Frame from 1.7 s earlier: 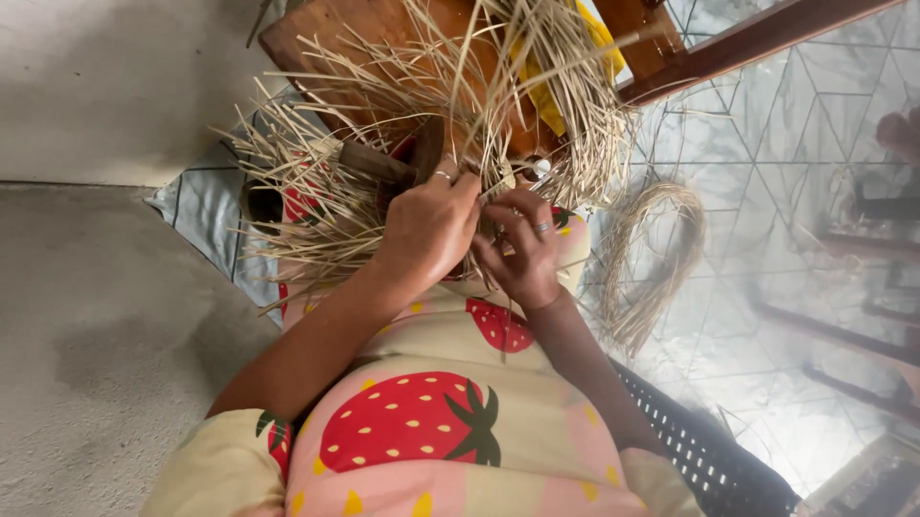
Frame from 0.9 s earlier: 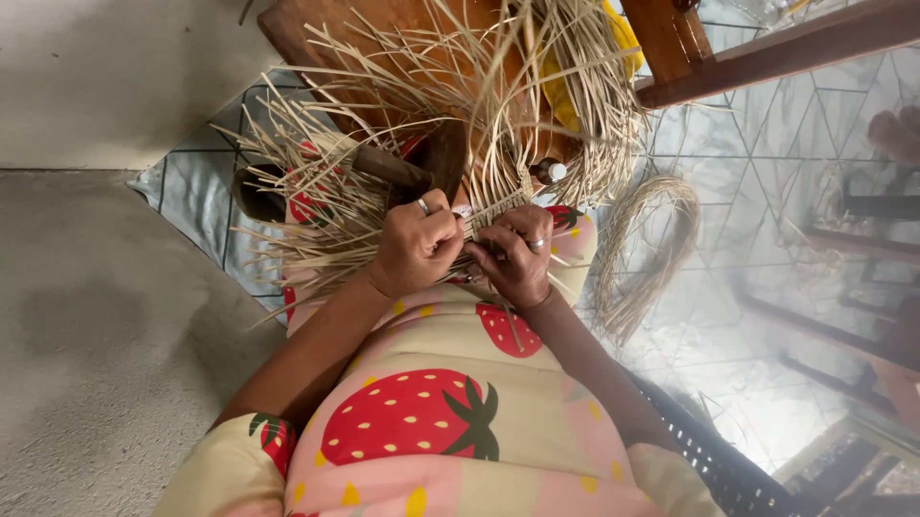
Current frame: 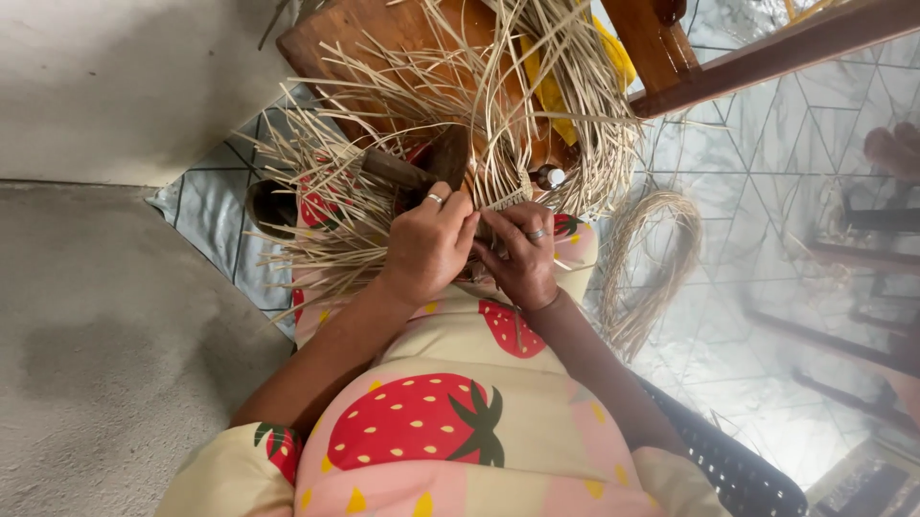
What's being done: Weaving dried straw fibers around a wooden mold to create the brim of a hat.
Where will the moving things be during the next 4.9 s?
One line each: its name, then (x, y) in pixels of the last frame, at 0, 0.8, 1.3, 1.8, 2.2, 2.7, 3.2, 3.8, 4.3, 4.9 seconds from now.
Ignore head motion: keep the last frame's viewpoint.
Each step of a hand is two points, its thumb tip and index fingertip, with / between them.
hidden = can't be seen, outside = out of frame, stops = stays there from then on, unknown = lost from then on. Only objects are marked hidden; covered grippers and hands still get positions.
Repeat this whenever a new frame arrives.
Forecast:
partly woven straw hat: (489, 205) (483, 219) (482, 219) (494, 214) (500, 215) (489, 219) (491, 219) (492, 225) (500, 225) (500, 224)
left hand: (474, 213)/(460, 221) (473, 220)/(447, 226) (472, 215)/(448, 223) (473, 217)/(447, 224) (477, 217)/(451, 224) (475, 215)/(447, 221) (474, 213)/(446, 217) (471, 209)/(459, 153) (475, 212)/(471, 148) (474, 207)/(455, 135)
right hand: (470, 239)/(486, 209) (481, 194)/(474, 187) (468, 159)/(469, 168) (504, 265)/(509, 256) (494, 283)/(485, 278) (494, 234)/(497, 217) (504, 228)/(500, 226) (481, 171)/(475, 179) (506, 188)/(502, 179) (495, 178)/(494, 178)

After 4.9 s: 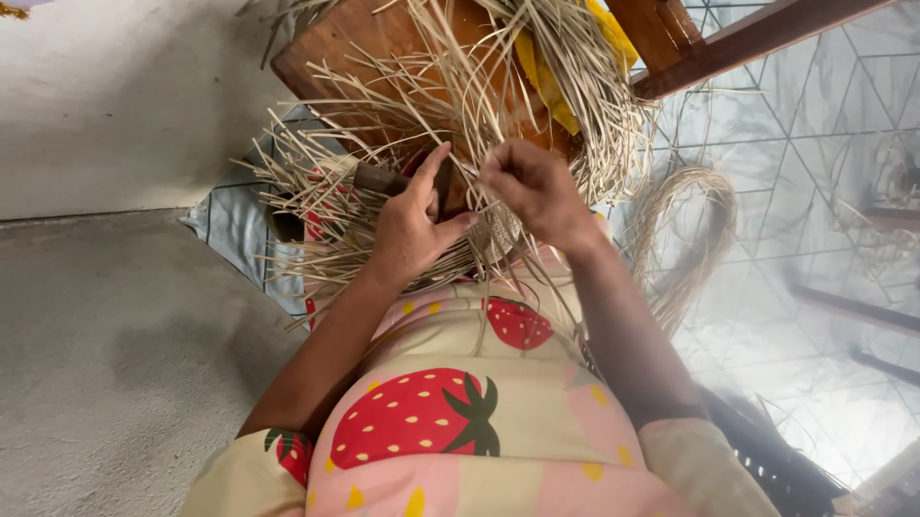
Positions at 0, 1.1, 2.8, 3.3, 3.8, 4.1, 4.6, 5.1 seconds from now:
partly woven straw hat: (492, 230) (494, 232) (503, 191) (530, 169) (475, 163) (527, 187) (486, 205) (468, 204)
right hand: (481, 184)/(481, 184) (467, 187)/(459, 186) (475, 247)/(463, 229) (491, 209)/(493, 209) (469, 199)/(464, 192) (526, 205)/(530, 211) (494, 173)/(493, 194) (476, 134)/(463, 132)

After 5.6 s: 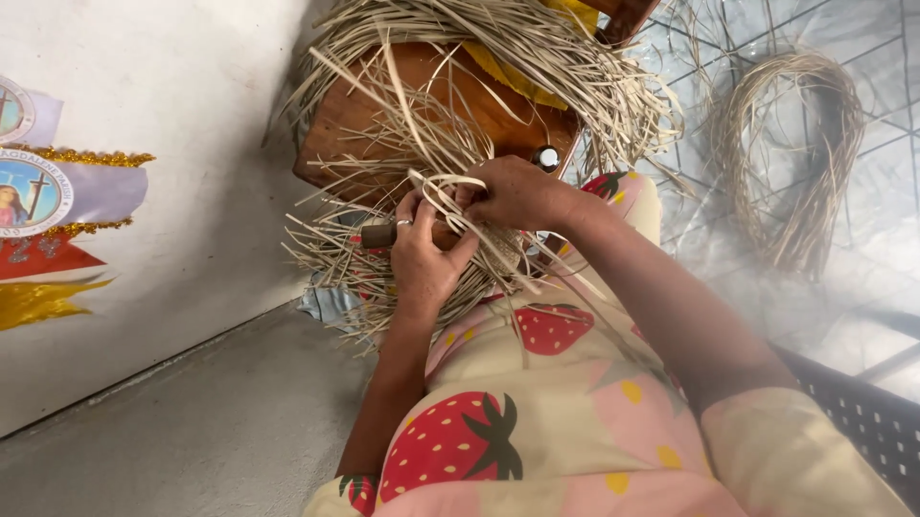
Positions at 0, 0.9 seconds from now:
left hand: (475, 224)/(441, 196) (465, 249)/(458, 241)
right hand: (467, 215)/(464, 208) (506, 251)/(505, 241)

